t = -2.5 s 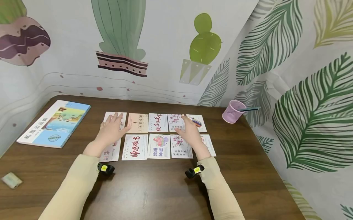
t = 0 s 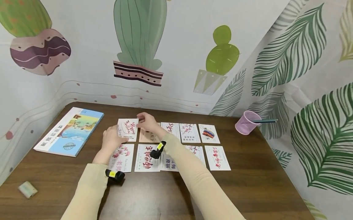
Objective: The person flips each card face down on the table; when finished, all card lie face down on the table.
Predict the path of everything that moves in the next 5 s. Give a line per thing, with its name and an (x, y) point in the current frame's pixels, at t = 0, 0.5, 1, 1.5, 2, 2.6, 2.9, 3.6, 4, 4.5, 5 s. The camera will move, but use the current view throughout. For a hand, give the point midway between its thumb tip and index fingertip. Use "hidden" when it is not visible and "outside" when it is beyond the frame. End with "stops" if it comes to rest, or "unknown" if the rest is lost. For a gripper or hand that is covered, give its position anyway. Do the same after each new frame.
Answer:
white card with red calligraphy and swirl: (127, 130) (128, 129) (128, 127) (125, 124) (126, 123) (126, 121) (125, 123) (124, 129) stops
left hand: (122, 132) (123, 132) (123, 129) (129, 122) (127, 121) (117, 118) (115, 120) (119, 131) (118, 131) (118, 131) (128, 128)
right hand: (136, 120) (136, 126) (135, 127) (130, 124) (125, 125) (138, 120) (135, 123) (134, 128) (134, 126) (136, 126) (156, 122)

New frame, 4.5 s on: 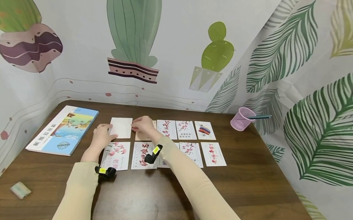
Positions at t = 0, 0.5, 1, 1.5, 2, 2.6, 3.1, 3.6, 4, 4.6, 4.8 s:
peach card with dark lettering: (146, 131) (146, 131) (146, 131) (146, 130) (146, 129) (148, 129) (145, 126) (145, 123) (146, 124) stops
left hand: (114, 129) (124, 126) (137, 125) (142, 125) (140, 123) (140, 124) (138, 122) (142, 120) (148, 122) (138, 121) (139, 123)
right hand: (132, 124) (152, 120) (155, 125) (154, 128) (154, 128) (153, 128) (151, 124) (144, 117) (147, 120) (155, 122) (154, 123)

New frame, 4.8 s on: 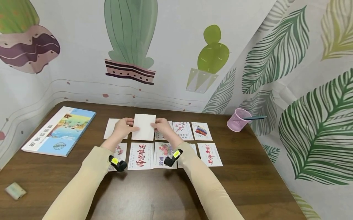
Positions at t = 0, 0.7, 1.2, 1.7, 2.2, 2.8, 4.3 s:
left hand: (136, 124) (135, 126) (135, 127) (136, 125) (151, 127) (161, 124) (163, 126)
right hand: (151, 124) (151, 126) (152, 127) (157, 125) (172, 124) (173, 130) (171, 128)

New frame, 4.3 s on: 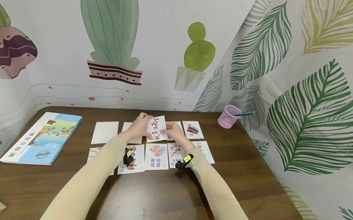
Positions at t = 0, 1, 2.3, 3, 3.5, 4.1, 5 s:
left hand: (154, 127) (162, 121) (146, 125) (146, 131) (149, 132) (157, 126) (173, 133)
right hand: (161, 128) (160, 125) (163, 124) (162, 128) (162, 129) (181, 123) (182, 129)

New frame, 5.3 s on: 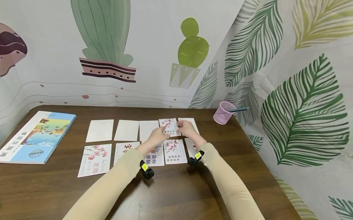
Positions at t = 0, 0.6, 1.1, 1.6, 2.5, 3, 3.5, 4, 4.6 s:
white card with plum blossoms: (169, 127) (170, 126) (170, 125) (170, 123) (168, 119) (171, 119) (171, 123) (171, 125) (170, 127)
left hand: (168, 131) (168, 132) (167, 132) (168, 131) (172, 119) (168, 119) (165, 124) (164, 126) (164, 130)
right hand: (177, 127) (178, 124) (177, 123) (175, 125) (169, 123) (174, 120) (181, 122) (179, 123) (178, 124)

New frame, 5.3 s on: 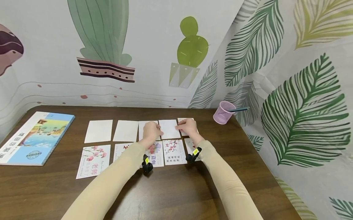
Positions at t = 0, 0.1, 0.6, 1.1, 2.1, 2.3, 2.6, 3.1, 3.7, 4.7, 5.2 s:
white card with colorful book stack: (188, 126) (188, 126) (188, 126) (189, 126) (188, 127) (188, 127) (189, 127) (189, 126) (189, 125) (191, 118) (187, 118)
left hand: (162, 131) (163, 130) (179, 129) (187, 132) (188, 135) (188, 135) (188, 136) (189, 136) (189, 137) (192, 121) (191, 121)
right hand: (177, 126) (179, 125) (196, 125) (198, 129) (195, 121) (194, 119) (193, 119) (193, 118) (196, 124) (196, 120) (188, 123)

